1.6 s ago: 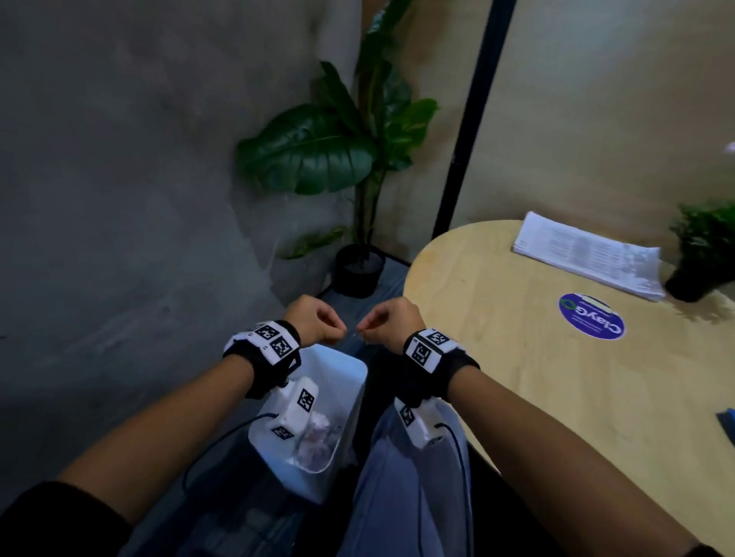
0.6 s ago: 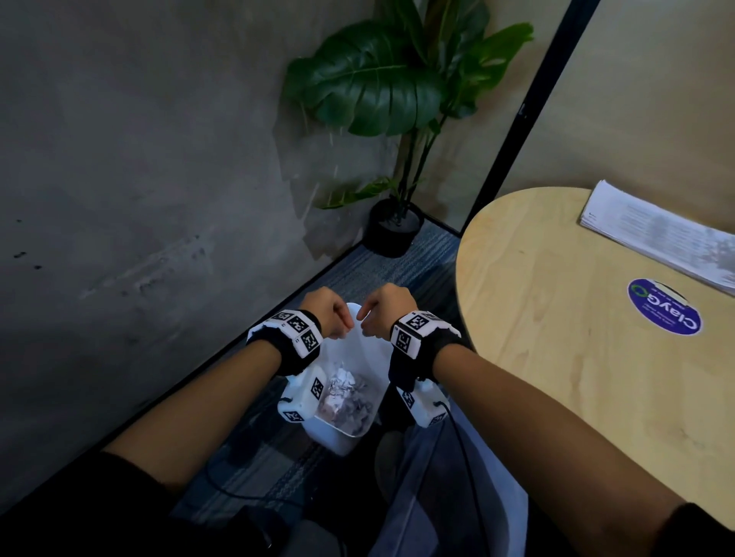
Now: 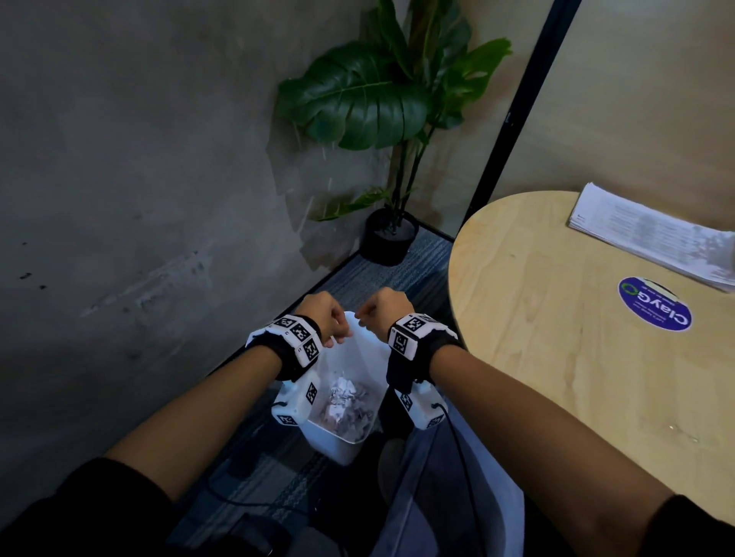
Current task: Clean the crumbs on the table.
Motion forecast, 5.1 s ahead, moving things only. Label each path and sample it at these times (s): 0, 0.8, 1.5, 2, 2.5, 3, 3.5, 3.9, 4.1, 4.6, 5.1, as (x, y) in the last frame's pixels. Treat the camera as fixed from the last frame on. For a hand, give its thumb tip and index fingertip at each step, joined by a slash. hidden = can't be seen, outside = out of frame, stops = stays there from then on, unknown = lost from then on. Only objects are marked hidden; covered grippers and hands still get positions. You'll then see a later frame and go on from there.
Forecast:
small crumbs: (682, 433) (682, 433) hidden hidden hidden hidden (677, 432) (674, 428) (673, 426) (669, 421) (679, 431)
left hand: (350, 334)/(346, 337) (431, 293)/(417, 306) (636, 436)/(612, 382) (675, 448)/(658, 398) (673, 448)/(662, 398) (668, 433)/(654, 411) (670, 427)/(671, 413) (643, 422)/(653, 395) (643, 424)/(652, 397) (652, 432)/(661, 410) (669, 433)/(667, 417)
right hand: (364, 322)/(358, 321) (459, 314)/(439, 295) outside (663, 477)/(695, 420) (669, 479)/(690, 420) (687, 432)/(671, 415) (680, 431)/(679, 423) (675, 435)/(664, 434) (677, 434)/(668, 438) (680, 437)/(677, 432) (702, 430)/(695, 422)

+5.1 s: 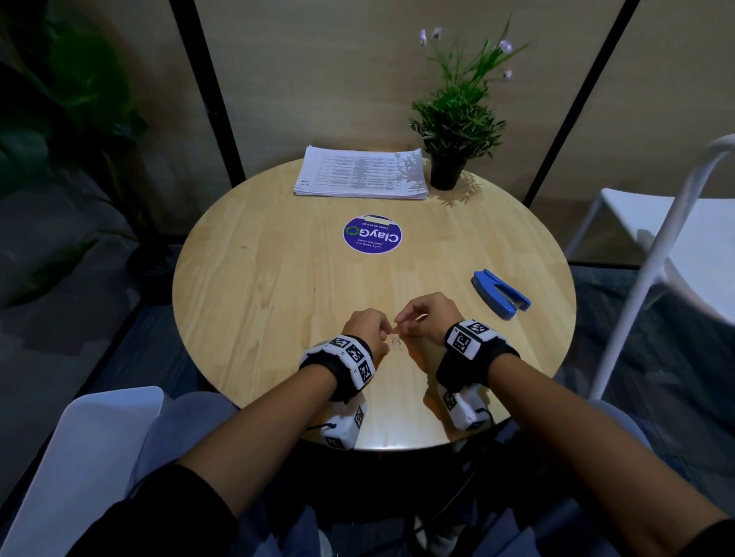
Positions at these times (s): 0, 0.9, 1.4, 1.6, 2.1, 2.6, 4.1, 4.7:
left hand: (389, 343)/(389, 329) (380, 335)/(385, 331) (383, 335)/(385, 330) (381, 338)/(383, 332) (381, 338)/(381, 331) (391, 340)/(385, 337) (417, 344)/(413, 342) (424, 345)/(408, 343)
right hand: (405, 329)/(400, 325) (394, 346)/(402, 331) (390, 340)/(393, 337) (391, 340)/(394, 341) (395, 338)/(397, 332) (417, 328)/(414, 334) (425, 330)/(420, 335) (424, 327)/(419, 331)

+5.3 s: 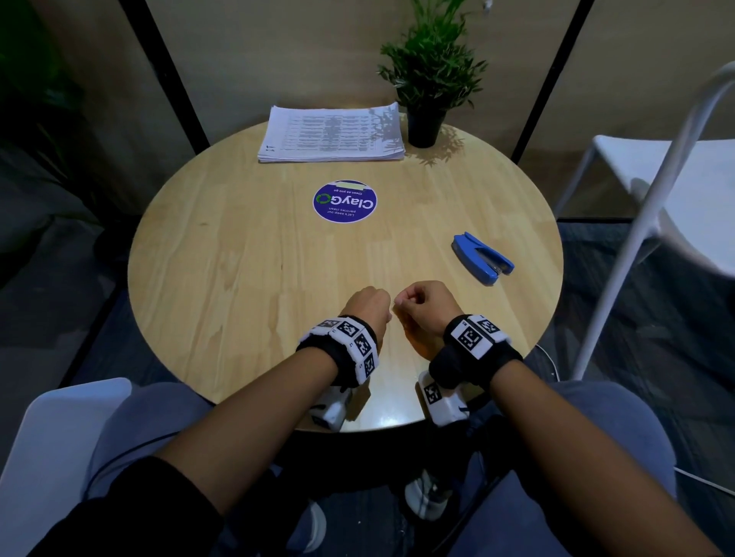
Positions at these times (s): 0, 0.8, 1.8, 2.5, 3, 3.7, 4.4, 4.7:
left hand: (386, 309)/(376, 312) (193, 287)/(186, 305) outside outside (207, 316)/(216, 297) (353, 324)/(358, 309) (370, 323)/(367, 311) (372, 322)/(369, 311)
right hand: (399, 298)/(395, 304) (241, 289)/(238, 300) (12, 450)/(14, 443) outside (262, 309)/(260, 297) (391, 316)/(389, 309) (375, 321)/(377, 314) (376, 318)/(378, 317)

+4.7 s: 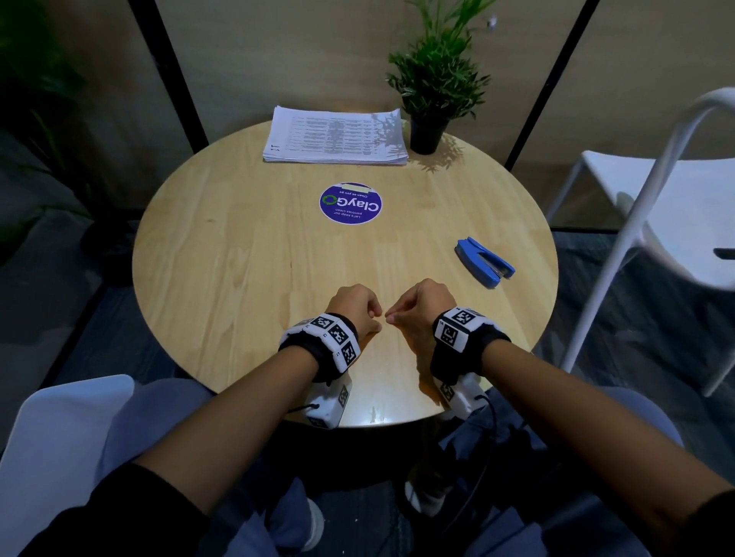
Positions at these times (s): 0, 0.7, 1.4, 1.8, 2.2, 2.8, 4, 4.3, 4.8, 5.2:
left hand: (382, 322)/(379, 311) (381, 324)/(383, 314) (379, 314)/(381, 314) (376, 313)/(381, 310) (389, 304)/(393, 304) (398, 310)/(399, 309) (383, 314)/(389, 305) (364, 304)/(371, 305) (326, 296)/(334, 292) (221, 278)/(228, 282)
right hand: (385, 317)/(387, 317) (401, 310)/(398, 317) (405, 305)/(411, 304) (413, 302)/(414, 305) (412, 300)/(411, 297) (410, 304)/(406, 302) (416, 302)/(412, 302) (403, 307)/(408, 311) (415, 304)/(422, 305) (313, 282)/(309, 292)

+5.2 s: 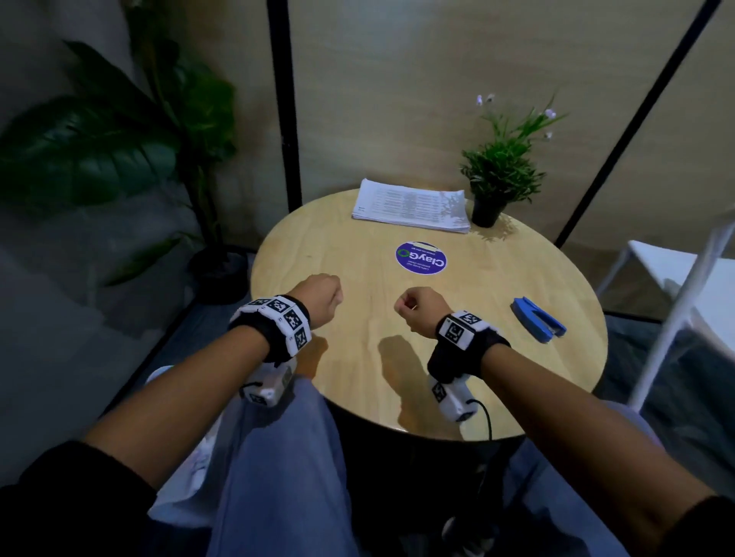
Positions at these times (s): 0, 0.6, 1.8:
left hand: (334, 293)/(335, 298) (139, 364)/(143, 371) (132, 381)/(133, 389)
right hand: (399, 307)/(399, 312) (177, 364)/(192, 368) (156, 383)/(170, 378)

